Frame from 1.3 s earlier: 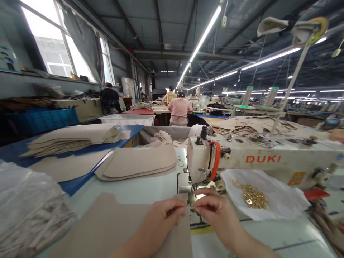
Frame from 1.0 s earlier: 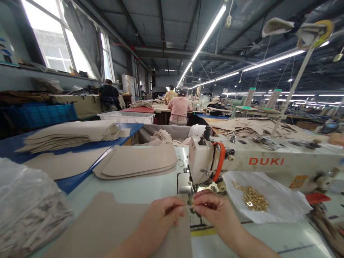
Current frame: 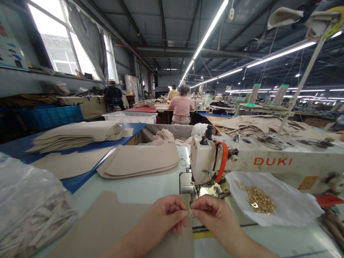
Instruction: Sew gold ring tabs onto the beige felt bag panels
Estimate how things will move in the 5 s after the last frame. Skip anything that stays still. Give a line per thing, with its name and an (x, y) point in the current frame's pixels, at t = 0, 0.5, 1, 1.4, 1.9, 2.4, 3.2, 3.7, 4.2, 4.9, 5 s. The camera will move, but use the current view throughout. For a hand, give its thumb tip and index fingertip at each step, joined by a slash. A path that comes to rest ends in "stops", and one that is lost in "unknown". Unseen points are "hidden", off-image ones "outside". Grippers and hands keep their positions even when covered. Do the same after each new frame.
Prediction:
beige felt bag panel: (121, 229) (121, 229) (121, 229) (121, 229) (121, 229) (121, 229) (124, 227) (122, 244) (126, 244) (126, 236) (127, 234)
gold metal ring: (191, 212) (188, 211) (184, 219) (183, 215) (185, 213) (185, 212) (189, 213) (186, 211) (190, 205) hidden hidden
small beige fabric tab: (189, 211) (185, 211) (187, 216) (186, 213) (188, 212) (188, 211) (194, 213) (189, 211) (193, 205) (194, 214) (193, 214)
left hand: (190, 213)/(185, 214) (189, 210)/(184, 211) (181, 224)/(180, 221) (183, 219)/(179, 216) (187, 214)/(178, 212) (185, 215)/(177, 214) (176, 209)/(181, 207) (182, 214)/(187, 214) (187, 212)/(191, 220) stops
right hand: (191, 214)/(192, 212) (189, 210)/(191, 212) (185, 230)/(188, 220) (192, 216)/(193, 224) (190, 214)/(192, 218) (192, 215)/(189, 221) (198, 219)/(198, 223) unknown

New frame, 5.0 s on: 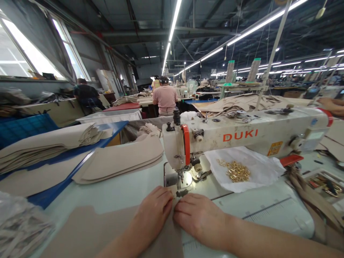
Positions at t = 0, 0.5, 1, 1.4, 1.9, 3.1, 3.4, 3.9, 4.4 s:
beige felt bag panel: (110, 233) (113, 232) (113, 234) (110, 238) (130, 213) (132, 212) (131, 213) (134, 206) (133, 208)
left hand: (170, 197)/(173, 205) (173, 196)/(176, 203) (172, 197)/(177, 204) (171, 199)/(178, 203) (180, 186)/(184, 191) (177, 186)/(183, 181) (177, 190)/(183, 184) (176, 188)/(183, 183) (178, 185)/(183, 181)
right hand: (177, 224)/(179, 223) (177, 226)/(179, 226) (178, 220)/(175, 215) (177, 218)/(175, 214) (186, 202)/(184, 199) (185, 202)/(185, 201) (185, 204)/(187, 202) (185, 202)/(187, 201) (185, 200)/(187, 200)

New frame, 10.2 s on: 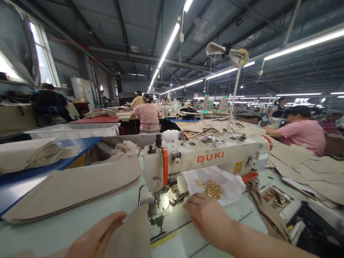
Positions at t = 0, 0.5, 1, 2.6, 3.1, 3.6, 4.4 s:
beige felt bag panel: hidden hidden (117, 242) outside stops
gold metal ring: hidden hidden hidden (138, 225) hidden hidden (138, 236)
small beige fabric tab: hidden hidden hidden (133, 226) (135, 232) (139, 229) (135, 238)
right hand: (190, 214)/(188, 216) (191, 178)/(194, 181) unknown

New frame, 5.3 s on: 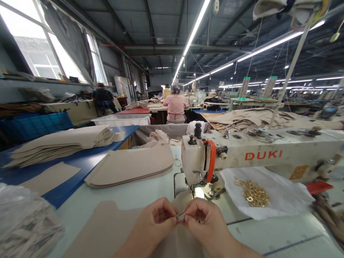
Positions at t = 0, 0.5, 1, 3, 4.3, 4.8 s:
beige felt bag panel: (124, 233) (124, 233) (124, 233) (115, 249) outside (116, 256)
gold metal ring: (178, 216) (178, 218) (179, 217) (187, 206) hidden hidden
small beige fabric tab: (181, 214) (181, 216) (183, 216) (190, 205) (192, 215) (192, 218)
left hand: (179, 222)/(173, 220) (178, 219)/(173, 218) (176, 218)/(173, 221) (184, 212)/(188, 223) (190, 220)/(188, 228) (185, 213)/(189, 222)
right hand: (188, 220)/(188, 222) (185, 220)/(186, 219) (187, 219)/(185, 226) (199, 214)/(197, 221) unknown

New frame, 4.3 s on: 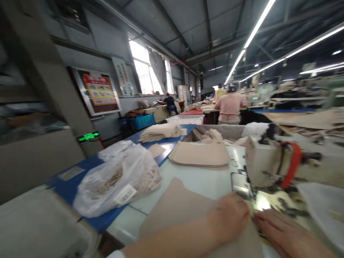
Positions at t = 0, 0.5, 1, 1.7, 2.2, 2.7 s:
beige felt bag panel: (191, 219) (195, 208) (198, 204) (200, 204) (199, 205) (197, 206)
left hand: (250, 215)/(247, 221) (244, 205)/(249, 215) (247, 205)/(250, 215) (253, 205)/(253, 214) (251, 206)/(253, 215) (249, 207)/(255, 215)

